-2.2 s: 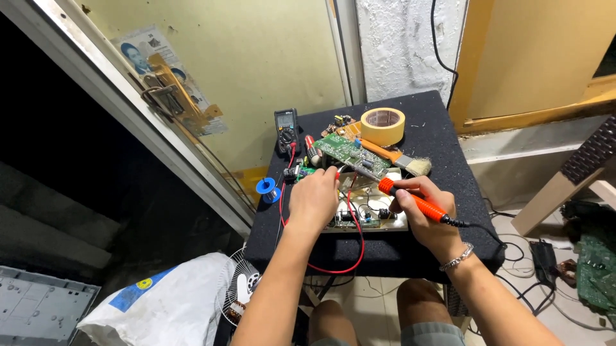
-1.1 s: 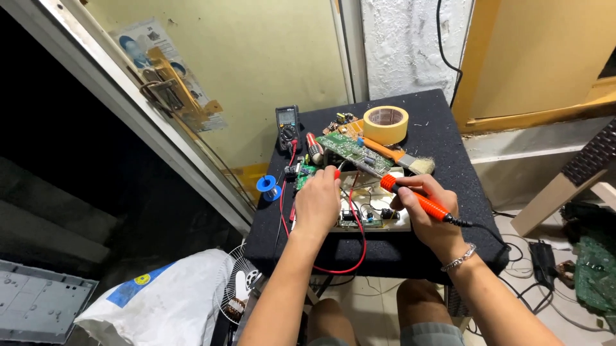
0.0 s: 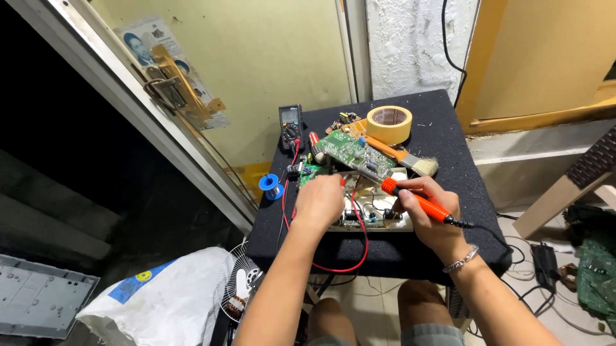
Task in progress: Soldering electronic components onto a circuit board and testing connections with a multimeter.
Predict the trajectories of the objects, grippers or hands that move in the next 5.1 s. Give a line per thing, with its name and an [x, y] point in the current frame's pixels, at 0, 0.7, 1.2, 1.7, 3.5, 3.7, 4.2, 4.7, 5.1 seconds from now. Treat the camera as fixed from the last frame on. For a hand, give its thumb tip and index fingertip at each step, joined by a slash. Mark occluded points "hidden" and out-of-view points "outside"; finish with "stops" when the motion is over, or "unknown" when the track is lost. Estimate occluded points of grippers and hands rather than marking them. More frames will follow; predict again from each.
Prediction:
orange soldering iron: [412, 197] [429, 191] [435, 191] [491, 178] [540, 223] [530, 246] [543, 282] [531, 273] [534, 275]
red utility knife: [342, 181] [316, 184] [256, 238] [273, 232] stops
left hand: [340, 190]/[337, 190] [318, 191]/[314, 183] [244, 223]/[249, 217] [266, 212]/[266, 215] outside [350, 319]/[339, 321] [352, 283]/[339, 272] [351, 279]/[329, 270] [350, 275]/[330, 269]
right hand: [404, 191]/[398, 186] [427, 183]/[421, 176] [435, 182]/[429, 179] [499, 171]/[490, 168] [548, 222]/[548, 214] [536, 244]/[535, 238] [530, 255]/[529, 247] [515, 250]/[513, 241] [520, 254]/[518, 247]

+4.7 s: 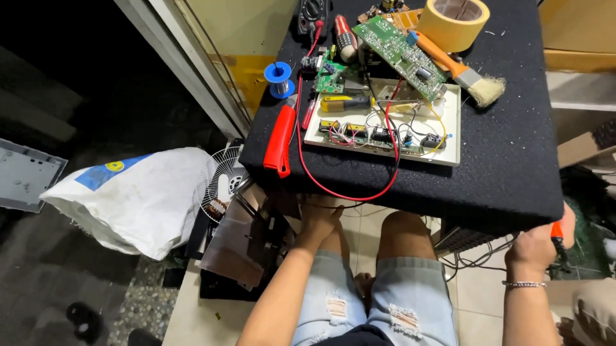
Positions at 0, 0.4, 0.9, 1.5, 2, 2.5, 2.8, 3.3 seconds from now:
orange soldering iron: [556, 231] [557, 233] [548, 236] [557, 222] [542, 237] [551, 243] [545, 243] [533, 237]
left hand: [350, 206]/[328, 193] [350, 201]/[329, 192] [361, 221]/[358, 203] [359, 241]/[359, 230] [373, 207]/[363, 191] [379, 202]/[374, 182] [380, 228]/[377, 204] [358, 301]/[361, 289]
right hand: [548, 205]/[550, 196] [550, 209]/[550, 202] [543, 207]/[540, 203] [557, 216]/[559, 213] [549, 236]/[549, 232] [558, 244]/[560, 241] [551, 242]/[553, 238] [540, 237]/[541, 232]

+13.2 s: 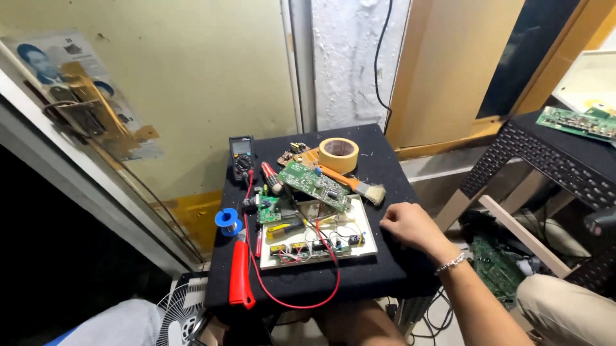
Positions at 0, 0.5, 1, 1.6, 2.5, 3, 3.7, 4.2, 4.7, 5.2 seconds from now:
large green circuit board: [314, 185] [314, 185] [314, 185] [314, 185] [314, 185] [297, 177] [289, 175] [283, 179] [288, 181] [288, 181]
red multimeter probe with lead: [318, 225] [318, 225] [318, 225] [309, 224] [309, 224] [314, 230] [307, 225] [290, 200] [296, 184] [304, 218]
right hand: [384, 223]/[387, 227] [434, 286]/[428, 284] unknown

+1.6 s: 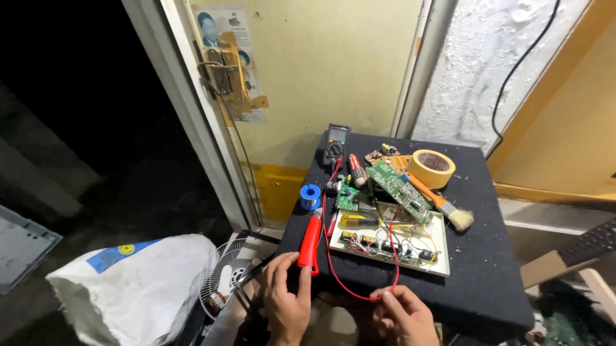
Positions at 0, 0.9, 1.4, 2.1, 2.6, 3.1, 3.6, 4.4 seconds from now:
large green circuit board: [398, 190] [398, 190] [391, 180] [386, 175] [389, 178] [399, 181] [399, 181] [401, 188]
red multimeter probe with lead: [391, 229] [396, 228] [395, 236] [392, 229] [383, 200] [394, 186] [388, 221] [397, 207]
left hand: [304, 270]/[298, 258] [393, 250]/[386, 245] [415, 263]/[395, 250] [385, 246]/[390, 242] [383, 207]/[394, 202] [391, 200]/[399, 197] [390, 188]/[389, 198] [388, 200]/[392, 197]
right hand: [385, 292]/[377, 296] [392, 270]/[385, 266] [401, 218]/[399, 212] [390, 206]/[397, 210] [393, 210]/[390, 203] [397, 181]/[396, 176] [394, 214]/[381, 207] [414, 214]/[408, 186]

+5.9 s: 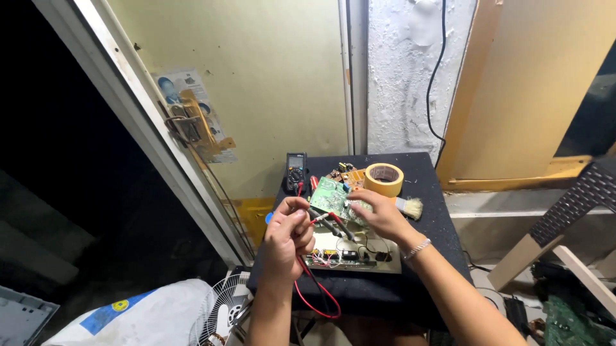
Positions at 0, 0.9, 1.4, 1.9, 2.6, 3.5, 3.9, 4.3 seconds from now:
red multimeter probe with lead: [323, 217] [396, 242] [415, 249] [413, 246] [330, 234] [348, 230] stops
grey multimeter probe with black lead: [330, 228] [367, 248] [316, 236] [273, 245] [268, 223] [292, 234] stops
left hand: [302, 211]/[305, 204] [388, 238]/[391, 232] [327, 225]/[328, 229] [275, 232]/[274, 242] [287, 224]/[283, 215] [303, 233]/[306, 232] stops
right hand: [353, 209]/[346, 200] [393, 233]/[382, 215] [416, 251]/[410, 244] [409, 250]/[409, 247] [331, 236]/[326, 234] [330, 235]/[330, 235] [330, 237]/[330, 236] [327, 239]/[328, 237]

